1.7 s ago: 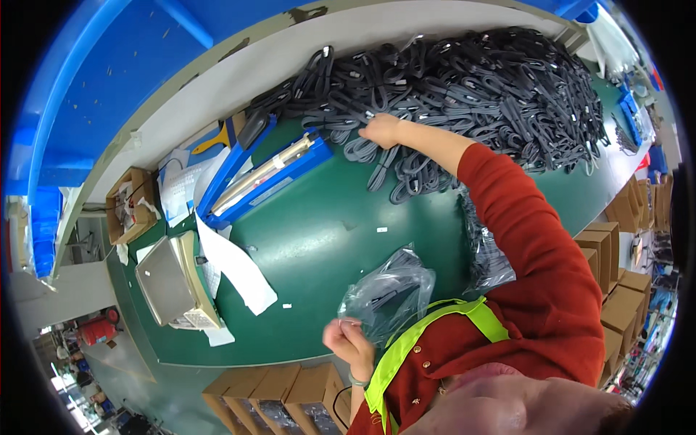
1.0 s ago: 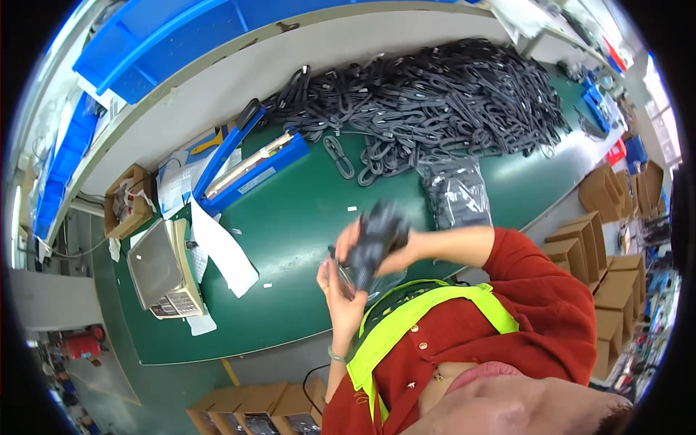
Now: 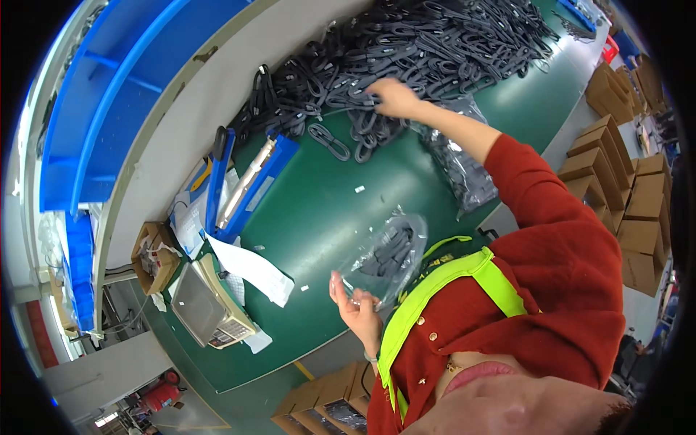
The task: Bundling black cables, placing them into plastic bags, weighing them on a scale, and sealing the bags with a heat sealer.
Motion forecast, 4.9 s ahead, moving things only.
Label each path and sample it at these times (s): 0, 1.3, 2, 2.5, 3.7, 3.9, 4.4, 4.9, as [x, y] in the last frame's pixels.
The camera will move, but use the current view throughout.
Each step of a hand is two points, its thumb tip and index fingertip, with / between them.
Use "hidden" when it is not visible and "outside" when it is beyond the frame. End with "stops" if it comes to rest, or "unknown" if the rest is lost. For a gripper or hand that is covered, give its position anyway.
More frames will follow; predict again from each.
clear plastic bag being filled with cables: [386, 259] [373, 237] [374, 238] [378, 239] [397, 260] [384, 262] [378, 243] [379, 240]
bunch of coiled black cables: hidden [350, 64] [343, 63] [383, 70] [391, 262] [378, 269] hidden hidden
bunch of coiled black cables: hidden hidden hidden hidden hidden hidden [387, 106] [385, 69]
left hand: [363, 297]/[335, 277] [352, 268]/[339, 252] [353, 273]/[340, 256] [361, 273]/[343, 251] [389, 291]/[363, 262] [376, 294]/[348, 267] [364, 285]/[336, 260] [365, 282]/[338, 258]
right hand: [374, 119]/[364, 108] [366, 61]/[365, 56] [362, 68]/[363, 65] [399, 69]/[394, 61] [391, 258]/[372, 250] [387, 261]/[364, 250] [395, 98]/[389, 90] [394, 82]/[385, 71]

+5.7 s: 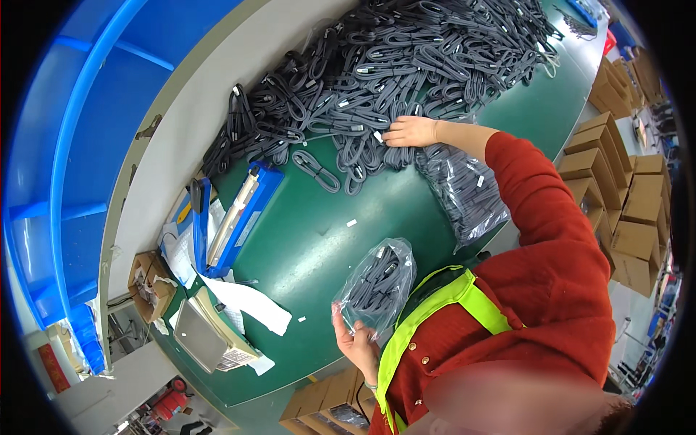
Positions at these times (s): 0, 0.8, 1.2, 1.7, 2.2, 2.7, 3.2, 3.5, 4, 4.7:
clear plastic bag being filled with cables: [377, 285] [378, 289] [375, 293] [371, 283] [367, 307] [387, 307] [384, 299] [385, 307] [398, 280] [397, 277]
bunch of coiled black cables: [389, 141] [303, 161] [311, 173] [378, 312] [392, 299] [379, 310] [373, 311] hidden hidden hidden
bunch of coiled black cables: hidden hidden hidden hidden hidden hidden hidden hidden [327, 125] [352, 106]
left hand: [363, 327]/[336, 306] [366, 328]/[343, 307] [369, 331]/[344, 312] [323, 313]/[331, 294] [352, 322]/[340, 301] [378, 342]/[344, 319] [378, 341]/[345, 318] [368, 346]/[335, 321] [375, 330]/[354, 306] [375, 329]/[360, 300]
right hand: [401, 142]/[392, 140] [304, 172]/[311, 158] [314, 175]/[314, 159] [381, 320]/[364, 313] [391, 331]/[369, 306] [404, 304]/[383, 295] [387, 316]/[358, 298] [409, 321]/[413, 292] [334, 132]/[336, 121] [366, 115]/[369, 109]

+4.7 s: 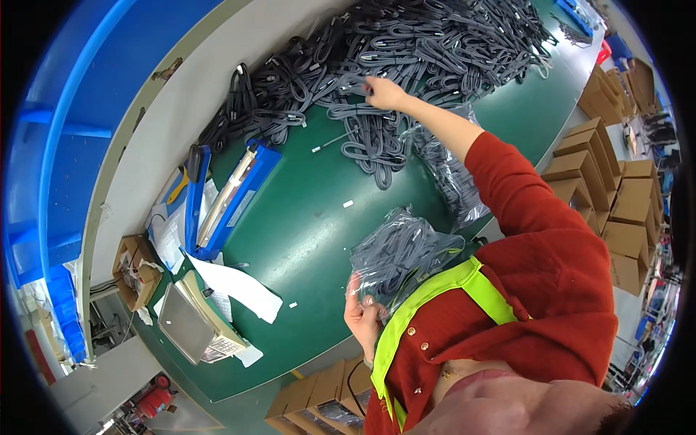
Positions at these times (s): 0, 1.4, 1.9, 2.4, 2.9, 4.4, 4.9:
clear plastic bag being filled with cables: [398, 254] [400, 258] [396, 254] [401, 265] [402, 258] [402, 277] [398, 270]
bunch of coiled black cables: [357, 89] [363, 164] [350, 144] [339, 166] [394, 337] hidden hidden
bunch of coiled black cables: hidden hidden hidden hidden [406, 217] [382, 153] [376, 161]
left hand: [375, 308]/[359, 277] [381, 307]/[367, 276] [381, 307]/[365, 278] [383, 311]/[356, 281] [397, 307]/[365, 282] [375, 319]/[355, 293] [372, 316]/[352, 290]
right hand: [371, 98]/[373, 94] [377, 164]/[371, 154] [353, 146]/[354, 132] [350, 168]/[336, 150] [396, 322]/[373, 327] [365, 136]/[372, 122] [388, 166]/[378, 164]

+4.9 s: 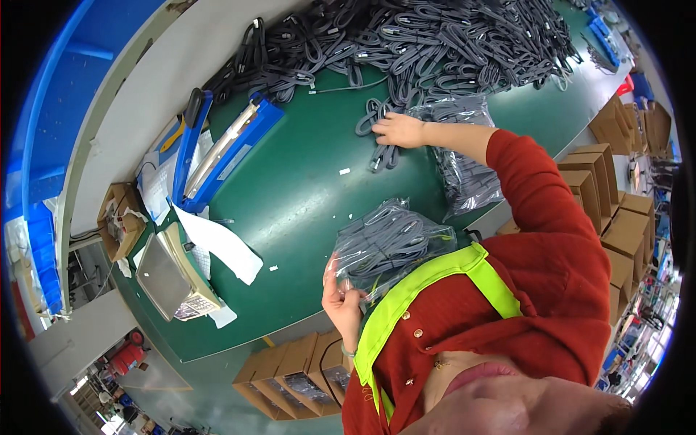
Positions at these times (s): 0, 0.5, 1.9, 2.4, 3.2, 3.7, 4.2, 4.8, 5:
clear plastic bag being filled with cables: [386, 246] [386, 243] [385, 252] [393, 250] [378, 258] [381, 262] [378, 238] stops
bunch of coiled black cables: [380, 133] [371, 128] [342, 157] [332, 183] [372, 284] hidden hidden hidden hidden
left hand: [353, 290]/[337, 260] [354, 292]/[338, 263] [363, 299]/[340, 269] [368, 294]/[347, 263] [360, 302]/[336, 270] [351, 299]/[333, 266] [339, 293]/[338, 267] [336, 284]/[330, 254] [339, 286]/[332, 256]
right hand: [390, 141]/[380, 137] [377, 119]/[368, 111] [352, 151]/[343, 143] [352, 199]/[334, 165] [379, 278]/[352, 257] [372, 281]/[354, 264] [403, 41]/[403, 29] [458, 59]/[457, 48] [463, 60]/[462, 48]

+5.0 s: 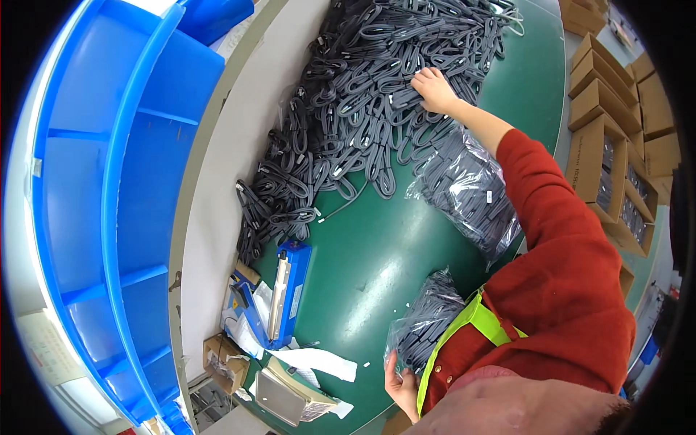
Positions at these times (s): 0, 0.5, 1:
bunch of coiled black cables: [411, 94] [392, 119] [368, 154]
right hand: [422, 95]/[412, 85] [404, 131]/[394, 125] [382, 147]/[372, 144]

